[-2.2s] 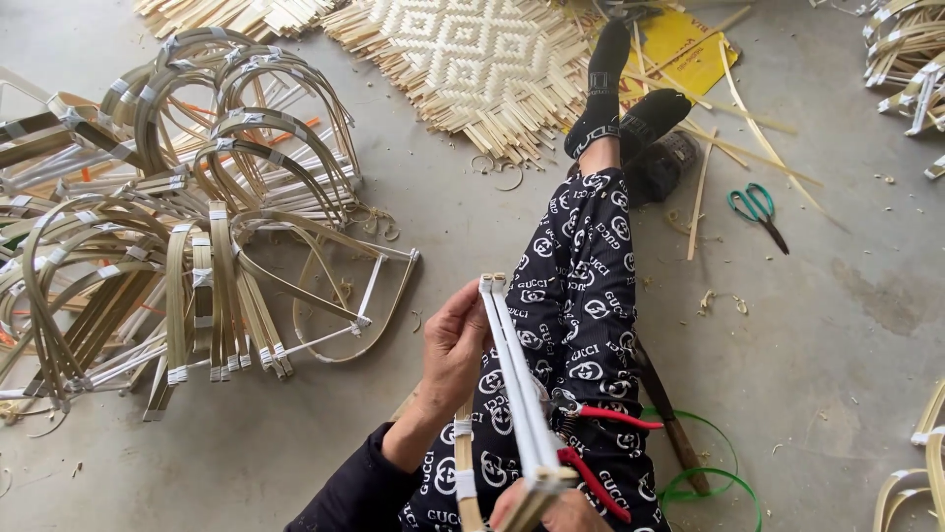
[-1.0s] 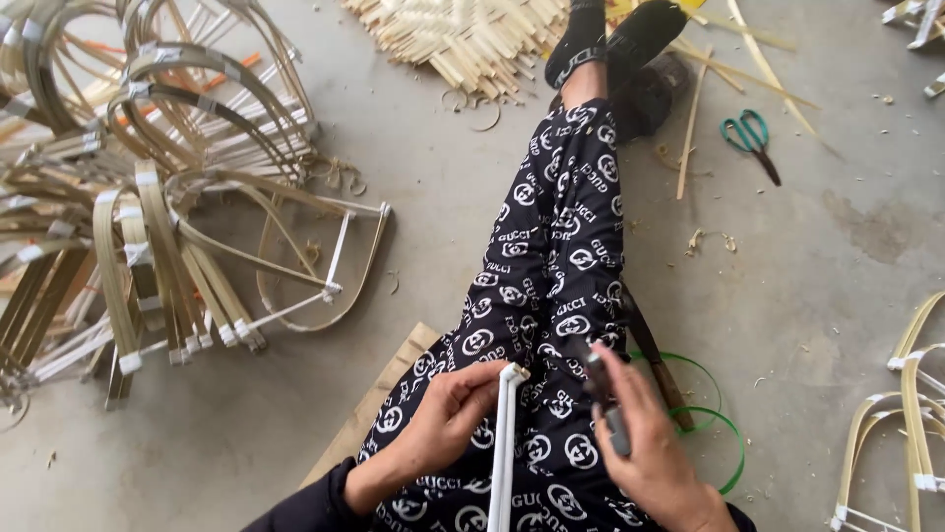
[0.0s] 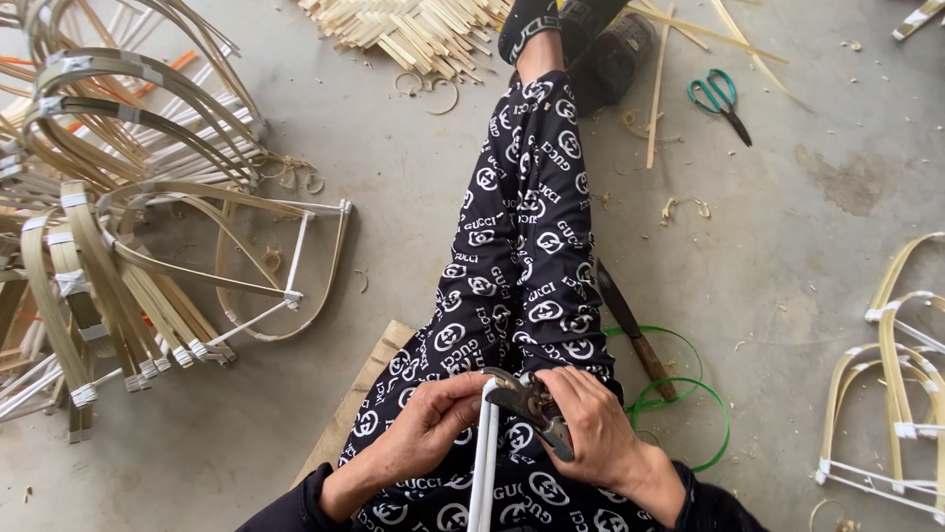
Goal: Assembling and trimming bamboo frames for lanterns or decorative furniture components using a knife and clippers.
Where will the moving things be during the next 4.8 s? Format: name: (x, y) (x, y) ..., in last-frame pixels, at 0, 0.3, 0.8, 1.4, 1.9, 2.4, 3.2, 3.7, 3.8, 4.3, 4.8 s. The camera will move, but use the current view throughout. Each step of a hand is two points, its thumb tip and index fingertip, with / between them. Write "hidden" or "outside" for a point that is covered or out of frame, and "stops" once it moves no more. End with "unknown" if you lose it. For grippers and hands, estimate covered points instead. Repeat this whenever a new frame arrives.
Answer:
U-shaped bamboo frame with white crossbars: (484, 455) (482, 463) (394, 431) (508, 440) (475, 431) (486, 378) (506, 320) (526, 354) (556, 368) (584, 407) (594, 424)
red-handled pruning shears: (534, 411) (533, 398) (561, 335) (568, 348) (560, 364) (537, 393) stops
dark knife with wooden handle: (635, 332) (635, 332) (635, 332) (635, 332) (635, 332) (635, 332) (635, 332) (651, 311) (689, 314) (533, 464) (535, 467)
left hand: (486, 400)/(509, 388) (486, 395)/(508, 382) (312, 349)/(316, 296) (522, 370)/(537, 346) (467, 332)/(484, 304) (416, 288)/(424, 255) (473, 379)/(495, 361) (441, 369)/(461, 345) (443, 371)/(465, 349) (467, 400)/(491, 381) (446, 432)/(476, 418)
right hand: (544, 417)/(541, 371) (550, 401)/(544, 377) (540, 350)/(541, 336) (539, 385)/(530, 350) (545, 402)/(570, 322) (562, 516)/(541, 439) (700, 276)/(697, 261) (643, 305)/(650, 292) (682, 299)/(685, 284) (528, 448)/(506, 402) (523, 447)/(508, 399)

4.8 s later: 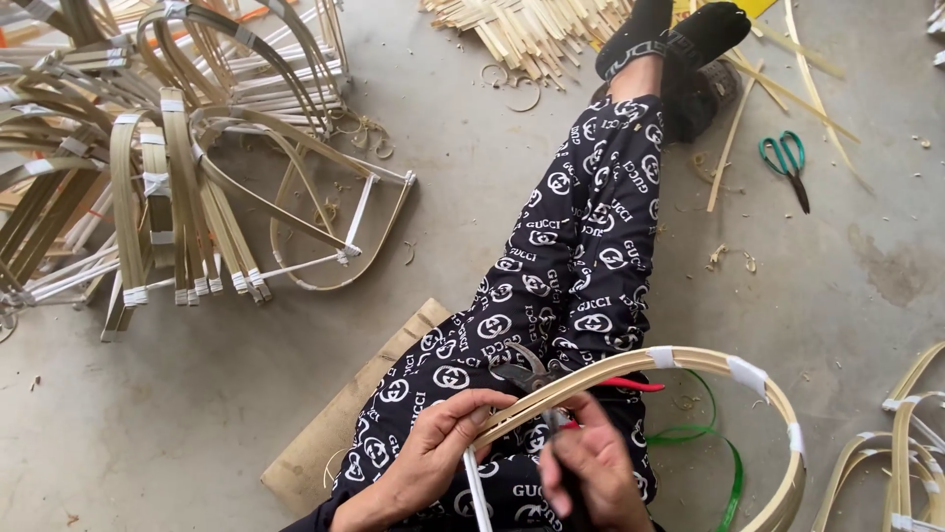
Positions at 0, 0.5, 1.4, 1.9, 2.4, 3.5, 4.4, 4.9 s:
U-shaped bamboo frame with white crossbars: (638, 436) (620, 434) (610, 440) (614, 444) (601, 441) (604, 441) (606, 432) (526, 332)
dark knife with wooden handle: (565, 465) (537, 469) (530, 468) (530, 468) (552, 459) (527, 464) (524, 469) hidden
left hand: (487, 411)/(515, 406) (467, 414)/(497, 404) (463, 412)/(492, 408) (460, 418)/(489, 412) (458, 415)/(488, 411) (453, 414)/(482, 409) (456, 407)/(485, 405) (436, 370)/(460, 349)
right hand: (554, 444)/(542, 396) (534, 451)/(526, 396) (534, 449)/(521, 403) (537, 450)/(523, 403) (540, 444)/(527, 397) (529, 448)/(514, 402) (528, 439)/(513, 398) (532, 437)/(532, 381)

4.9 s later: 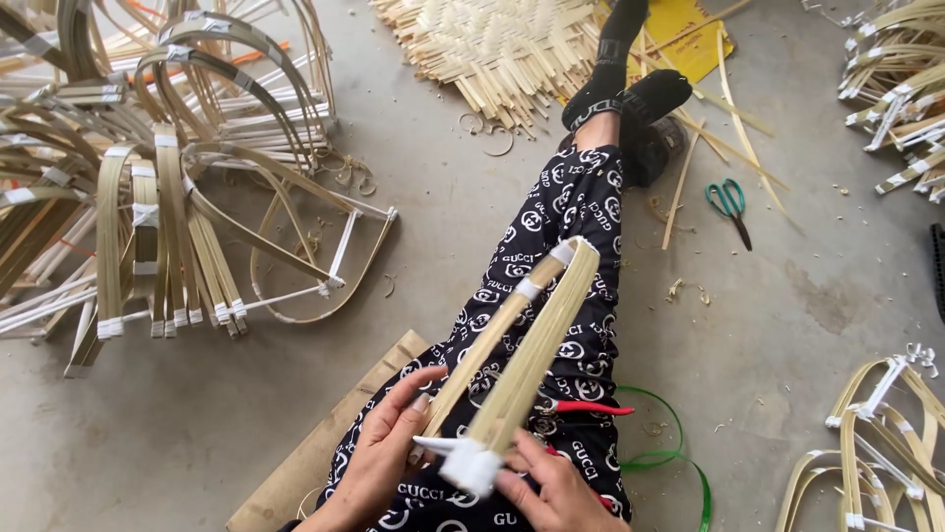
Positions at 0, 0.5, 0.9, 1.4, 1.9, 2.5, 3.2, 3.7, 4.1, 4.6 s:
U-shaped bamboo frame with white crossbars: (509, 362) (594, 352) (624, 343) (625, 353) hidden hidden hidden hidden hidden hidden
U-shaped bamboo frame with white crossbars: (292, 210) (292, 210) (292, 210) (292, 210) (292, 210) (531, 354) (494, 392) (430, 374) (569, 380) (569, 465)
red-handled pruning shears: (558, 417) (558, 417) (558, 417) (558, 417) (558, 417) (558, 417) (558, 417) (558, 417) (558, 417) (578, 417)
left hand: (424, 400)/(447, 380) (526, 409)/(552, 434) (571, 400)/(595, 427) (603, 393)/(636, 402) (323, 282)/(334, 249) (466, 374)/(480, 352) (458, 271)/(464, 244) (460, 290)/(480, 262) (496, 386)/(509, 325) (563, 397)/(585, 374)
right hand: (517, 466)/(516, 410) (628, 323)/(646, 293) (602, 347)/(591, 319) (605, 376)/(595, 357) (734, 441)/(725, 417) (606, 352)/(608, 312) (540, 456)/(541, 410) (539, 458)/(548, 382) (585, 369)/(569, 346) (516, 450)/(521, 414)

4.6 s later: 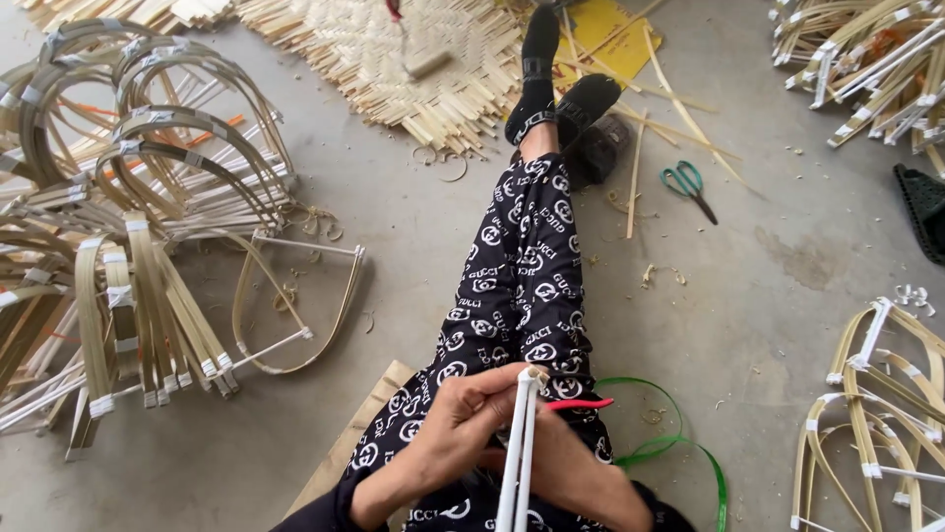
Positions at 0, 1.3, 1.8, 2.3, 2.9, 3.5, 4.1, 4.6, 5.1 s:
U-shaped bamboo frame with white crossbars: (520, 451) (480, 481) (472, 480) (473, 476) (485, 479) (385, 444) (448, 316) (504, 425) (538, 424)
red-handled pruning shears: (558, 411) (533, 448) (531, 449) (534, 454) (535, 451) (530, 345) stops
dark knife with wooden handle: (470, 474) (470, 474) (470, 474) (470, 474) (470, 474) (470, 474) (495, 464) (522, 428) (559, 426)
left hand: (519, 389)/(539, 364) (481, 429)/(507, 414) (483, 431)/(508, 424) (488, 434)/(514, 428) (492, 438)/(517, 431) (407, 356)/(429, 342) (336, 316)/(355, 278) (364, 342)/(410, 386) (448, 421)/(471, 402)
right hand: (501, 453)/(502, 417) (534, 473)/(533, 398) (529, 462)/(531, 407) (529, 471)/(529, 403) (529, 457)/(527, 403) (509, 384)/(530, 317) (493, 482)/(480, 453) (508, 376)/(482, 367) (532, 370)/(519, 369)

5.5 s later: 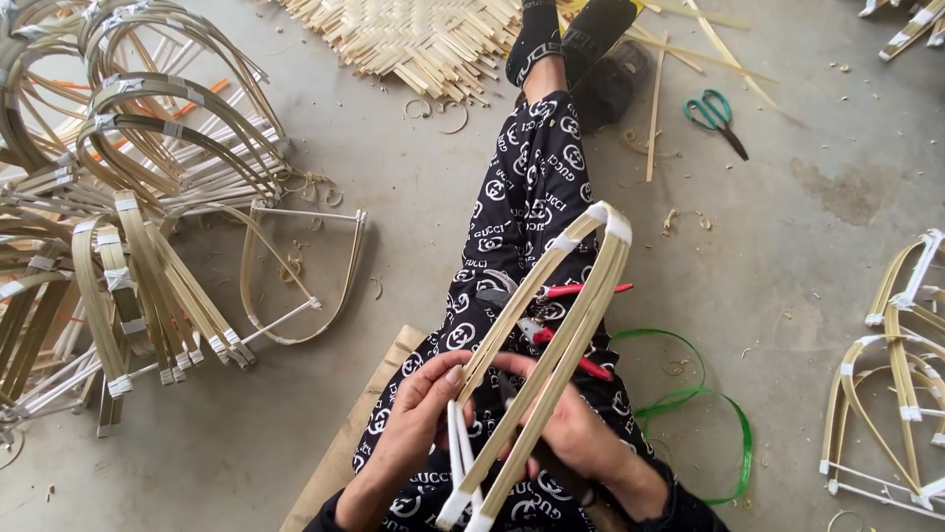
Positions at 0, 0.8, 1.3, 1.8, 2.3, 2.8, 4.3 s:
U-shaped bamboo frame with white crossbars: (539, 362) (579, 413) (646, 433) (627, 411) (606, 416) (637, 404) (590, 414)
dark knife with wooden handle: (558, 465) (497, 466) (506, 474) (520, 481) (562, 448) (516, 486) (530, 469)
left hand: (455, 371)/(476, 359) (475, 393)/(497, 397) (483, 384)/(506, 384) (461, 393)/(485, 391) (448, 407)/(473, 406) (459, 410)/(483, 406) (458, 415)/(485, 407)
right hand: (515, 400)/(495, 359) (492, 447)/(482, 398) (495, 446)/(484, 402) (511, 444)/(506, 397) (549, 421)/(542, 395) (520, 451)/(516, 399) (515, 439)/(509, 410)

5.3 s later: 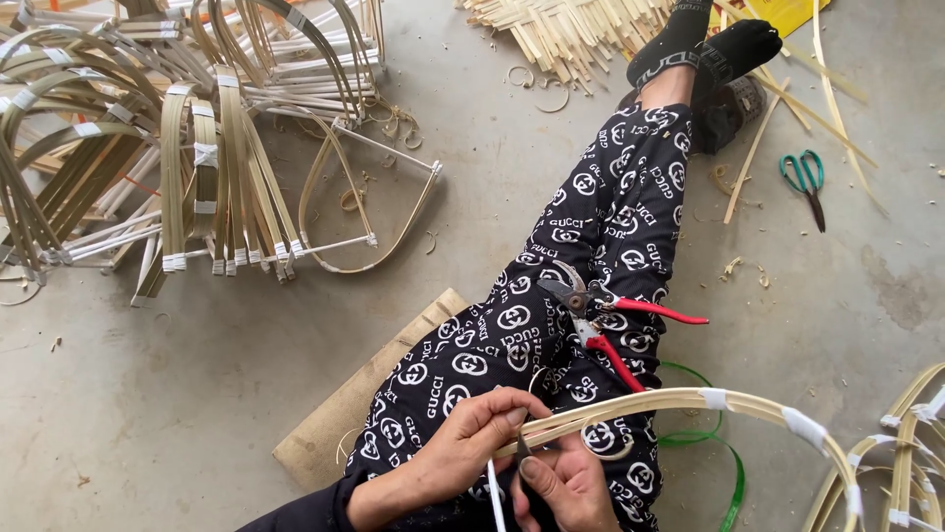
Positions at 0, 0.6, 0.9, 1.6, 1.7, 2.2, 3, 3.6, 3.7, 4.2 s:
U-shaped bamboo frame with white crossbars: (676, 461) (627, 464) (600, 466) (597, 462) (595, 463) (566, 458) (571, 466) (561, 468) stops
dark knife with wooden handle: (532, 491) (540, 484) (554, 481) (544, 482) (545, 479) (579, 476) (566, 478) (565, 478) (569, 476) (554, 479)
left hand: (522, 414)/(547, 417) (489, 423)/(512, 429) (470, 429)/(494, 437) (500, 430)/(511, 448) (500, 434)/(511, 454) (475, 438)/(481, 463) (478, 441)/(492, 460) (468, 448)/(483, 467) stops
right hand: (529, 463)/(525, 412) (535, 456)/(525, 430) (548, 448)/(537, 426) (541, 449)/(536, 422) (541, 449)/(538, 418) (573, 433)/(573, 396) (565, 440)/(558, 423) (563, 439)/(557, 437) (567, 438)/(561, 426) (550, 438)/(542, 434)

